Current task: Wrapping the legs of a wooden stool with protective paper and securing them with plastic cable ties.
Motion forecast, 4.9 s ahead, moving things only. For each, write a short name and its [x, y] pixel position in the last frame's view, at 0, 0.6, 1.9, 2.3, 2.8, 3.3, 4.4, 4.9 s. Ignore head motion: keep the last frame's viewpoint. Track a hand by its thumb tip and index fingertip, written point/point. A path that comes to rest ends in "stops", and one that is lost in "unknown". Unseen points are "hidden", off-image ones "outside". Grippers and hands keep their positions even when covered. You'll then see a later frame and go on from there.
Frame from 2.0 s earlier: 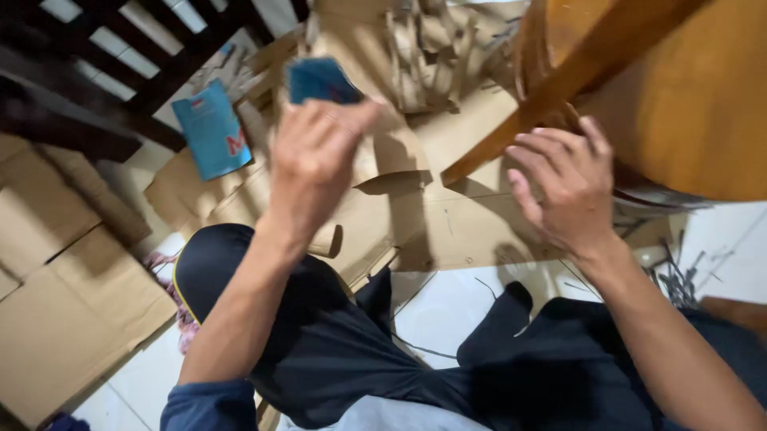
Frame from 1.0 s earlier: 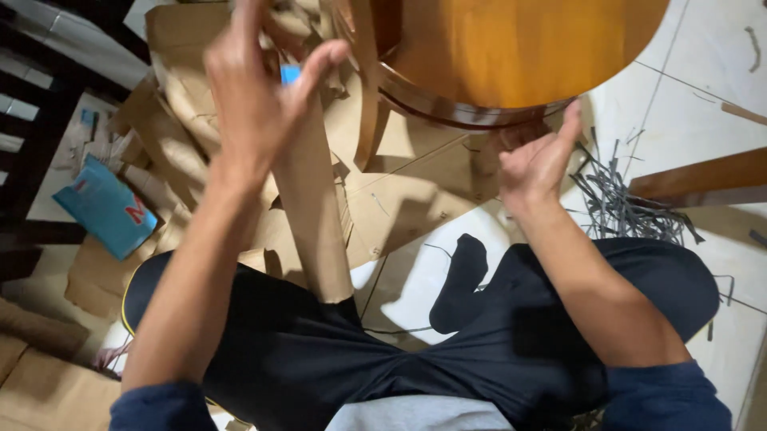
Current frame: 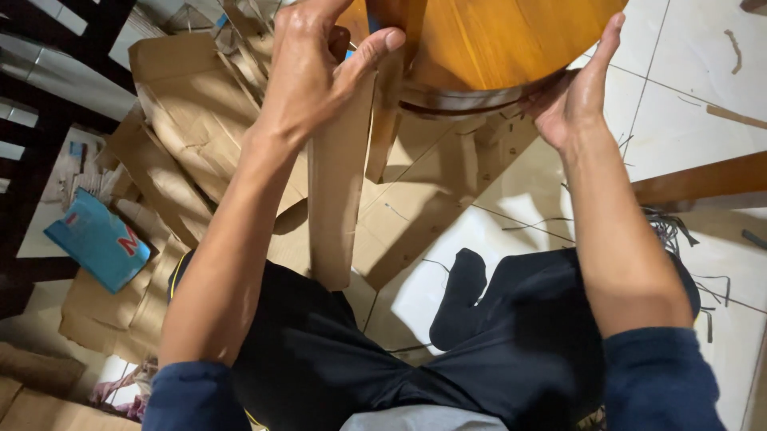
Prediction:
round wooden stool: [473, 36] [459, 31] outside stops
brown cardboard sleeve with blue inside: [338, 174] [333, 184] [372, 210] [363, 187] [373, 201] [390, 172] [399, 157] [409, 149]
left hand: [402, 38]/outside [378, 58]/[370, 11] [416, 175]/[415, 172] [398, 166]/[393, 164] [404, 167]/[402, 165] [398, 175]/[377, 157] [361, 140]/[355, 129] [377, 130]/[369, 120]
right hand: [622, 25]/[540, 34] [624, 14]/[567, 32] [384, 201]/[378, 155] [415, 164]/[431, 169] [396, 203]/[392, 170] [406, 169]/[410, 161] [430, 138]/[443, 128] [459, 125]/[457, 118]

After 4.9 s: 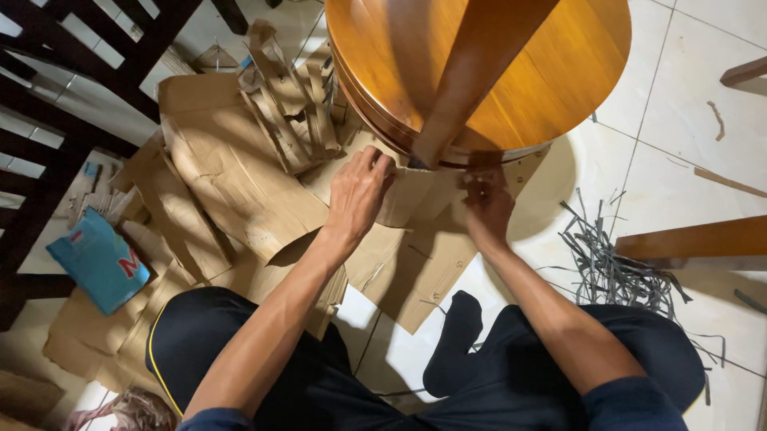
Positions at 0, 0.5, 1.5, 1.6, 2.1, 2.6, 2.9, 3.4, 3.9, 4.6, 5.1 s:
brown cardboard sleeve with blue inside: [422, 198] [421, 195] [420, 197] [423, 197] [422, 195] [415, 194] [408, 195] [406, 197] [407, 193] [407, 195] [399, 195]
left hand: [392, 177]/[386, 168] [393, 172]/[390, 155] [392, 185]/[395, 145] [405, 193]/[401, 152] [433, 190]/[422, 164] [432, 183]/[429, 178] [422, 184]/[420, 172] [418, 181]/[407, 159] [430, 180]/[382, 135] [415, 188]/[398, 165] [406, 189]/[393, 170]
right hand: [471, 179]/[470, 171] [472, 174]/[472, 163] [442, 167]/[449, 156] [444, 166]/[451, 156] [444, 169]/[450, 158] [426, 216]/[434, 201] [382, 210]/[403, 188] [387, 199]/[413, 184] [395, 192]/[424, 179] [399, 194]/[425, 183] [390, 192]/[415, 183]

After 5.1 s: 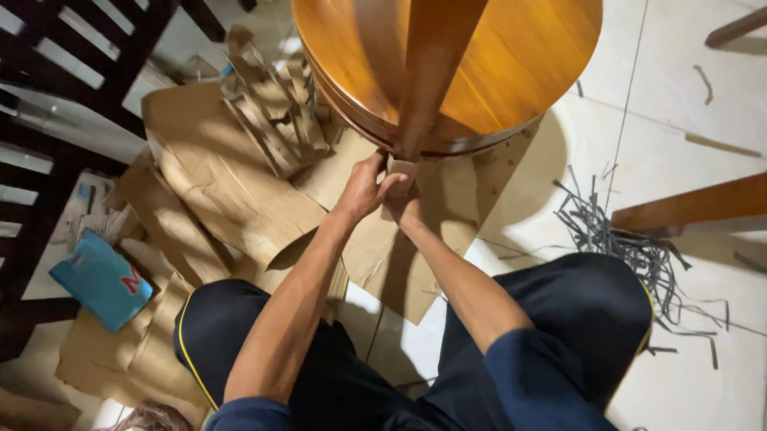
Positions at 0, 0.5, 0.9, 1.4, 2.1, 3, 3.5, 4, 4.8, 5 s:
brown cardboard sleeve with blue inside: [399, 186] [398, 193] [398, 201] [398, 199] [401, 198] [409, 194] [368, 194] [395, 211] [411, 210] [429, 213]
left hand: [406, 176]/[391, 160] [397, 182]/[392, 161] [398, 186]/[392, 179] [397, 189]/[394, 174] [395, 187]/[395, 170] [394, 184]/[389, 174] [352, 178]/[347, 176] [389, 202]/[389, 193] [395, 203]/[388, 185] [407, 207]/[407, 189]
right hand: [389, 185]/[414, 173] [402, 187]/[424, 169] [408, 187]/[427, 174] [407, 188]/[423, 175] [403, 187]/[422, 173] [453, 203]/[453, 200] [607, 375]/[610, 371] outside [568, 352]/[572, 362] [569, 347]/[569, 353]

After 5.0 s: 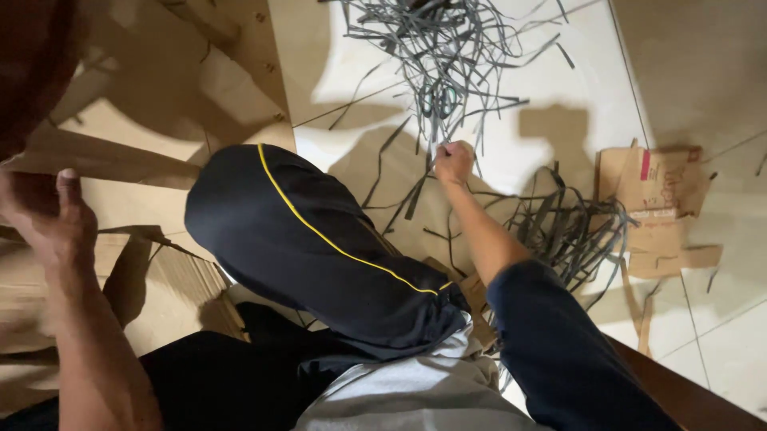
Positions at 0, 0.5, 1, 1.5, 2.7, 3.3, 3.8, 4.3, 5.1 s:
brown cardboard sleeve with blue inside: [105, 159] [90, 155] [93, 175] [91, 173] [90, 167] [96, 177] [82, 190] [77, 179] [77, 179]
dark plastic tie strip: [431, 156] [484, 151] [194, 67] [100, 107] [16, 139] [44, 162] [55, 186] [74, 180] [81, 166]
left hand: [65, 176]/[12, 163] [43, 170]/[10, 150] [58, 164]/outside [62, 164]/[17, 149] [40, 170]/outside [57, 172]/[68, 166] [49, 191]/[79, 191] [75, 173]/[96, 179] [78, 163]/[88, 169]
right hand: [441, 147]/[446, 151] [502, 131]/[509, 124] [226, 59]/[224, 66] [118, 124]/[120, 117] [53, 160]/[86, 140] [31, 178]/[73, 149] [69, 180]/[86, 186] [94, 213]/[87, 219] [99, 166]/[81, 165]

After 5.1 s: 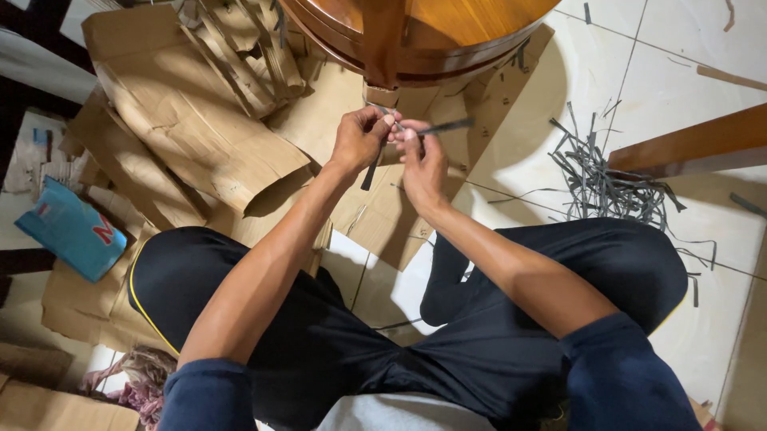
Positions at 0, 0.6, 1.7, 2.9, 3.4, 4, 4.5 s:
dark plastic tie strip: [397, 122] [388, 111] [382, 113] stops
left hand: [393, 118]/[395, 125] [390, 121]/[389, 110] [388, 115]/[387, 123] [383, 117]/[386, 130] [380, 114]/[370, 129] [376, 112]/[365, 129] [377, 111]/[362, 131]
right hand: [410, 131]/[400, 122] [410, 112]/[404, 105] [392, 108]/[399, 109] [393, 116]/[390, 121] [388, 119]/[395, 115] [393, 111]/[396, 111] [395, 114]/[402, 126]

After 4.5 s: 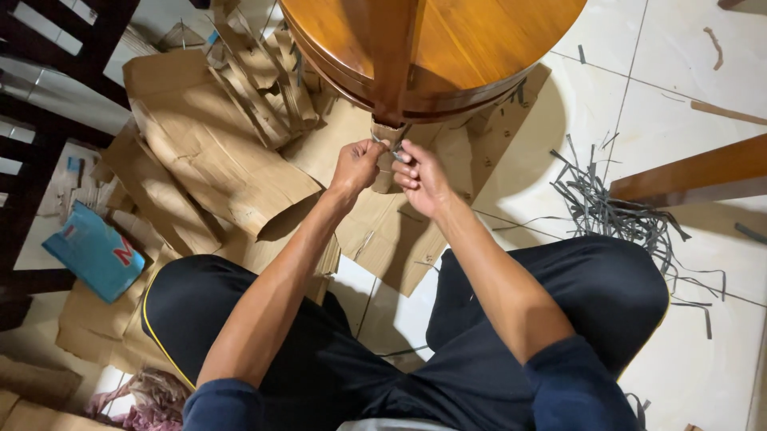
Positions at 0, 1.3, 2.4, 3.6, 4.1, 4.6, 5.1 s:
left hand: [386, 142]/[373, 160] [382, 147]/[369, 169] [392, 148]/[389, 152] [395, 147]/[391, 146] [389, 155]/[387, 147] [388, 150]/[387, 145] [384, 143]/[382, 141]
right hand: [404, 145]/[410, 156] [433, 111]/[427, 121] [407, 146]/[410, 147] [397, 152]/[396, 154] [405, 143]/[400, 148] [405, 142]/[399, 149] [407, 139]/[406, 143]

